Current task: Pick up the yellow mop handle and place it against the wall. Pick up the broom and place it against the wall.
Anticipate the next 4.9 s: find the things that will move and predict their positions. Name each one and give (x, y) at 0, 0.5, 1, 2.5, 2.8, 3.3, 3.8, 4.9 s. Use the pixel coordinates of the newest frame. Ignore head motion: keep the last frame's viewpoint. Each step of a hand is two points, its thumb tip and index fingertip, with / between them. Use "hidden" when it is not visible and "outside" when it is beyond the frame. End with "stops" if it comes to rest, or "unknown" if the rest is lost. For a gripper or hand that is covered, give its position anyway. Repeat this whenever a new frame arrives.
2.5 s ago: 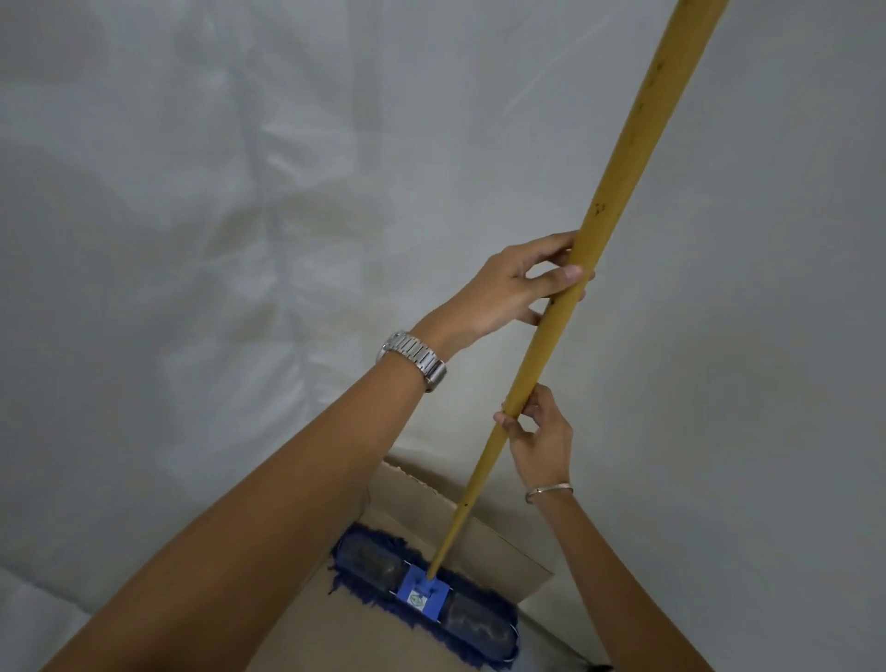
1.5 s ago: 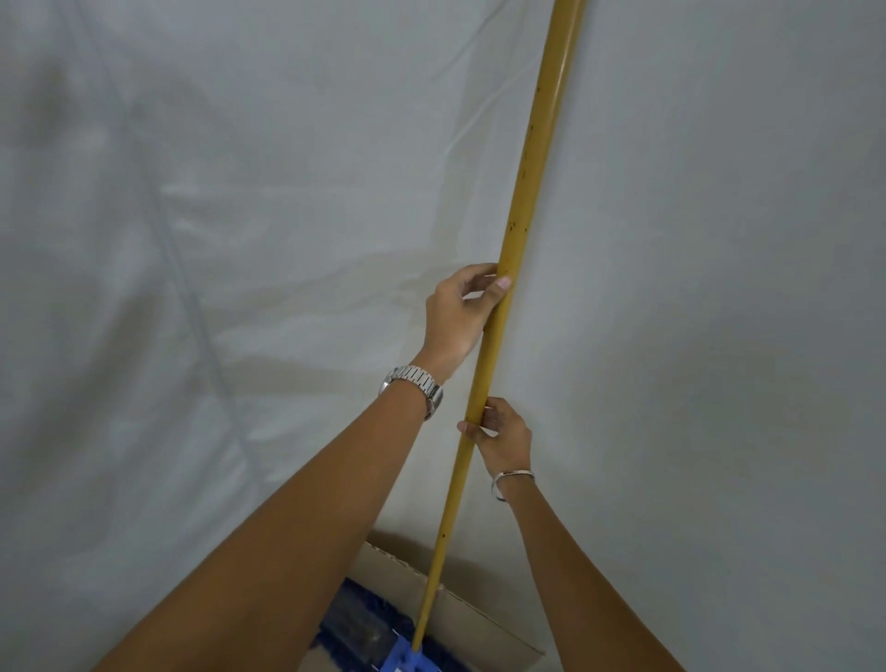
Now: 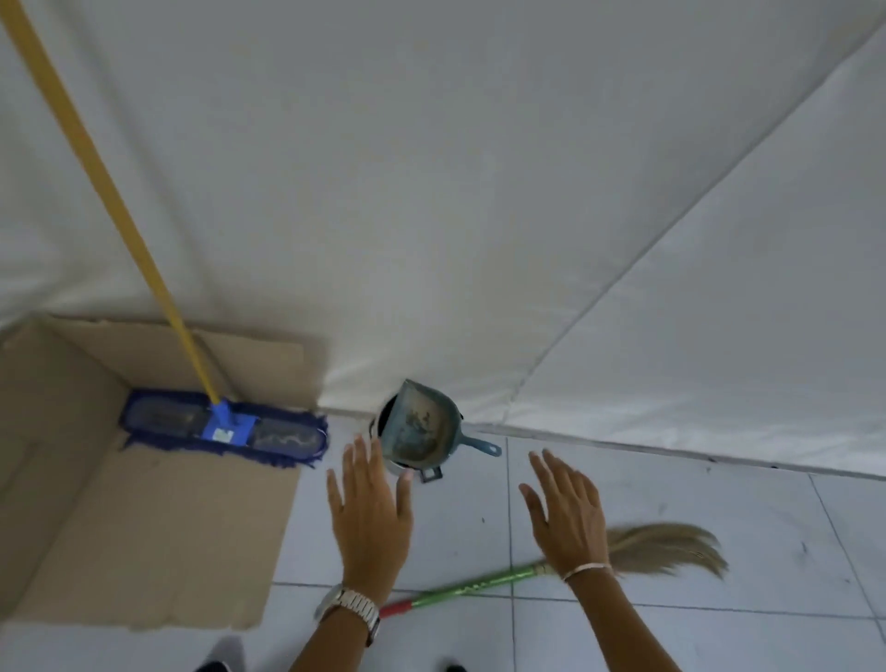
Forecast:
grass broom with red and green handle: (540, 568) (540, 568) (535, 569) (491, 583) (238, 646) outside outside outside
left hand: (410, 466)/(377, 442) (430, 566)/(397, 568) (398, 587)/(395, 596) unknown
right hand: (526, 477)/(532, 464) (489, 561)/(491, 544) (466, 589)/(469, 579) (377, 429)/(389, 415) (108, 459)/(113, 405) outside outside outside

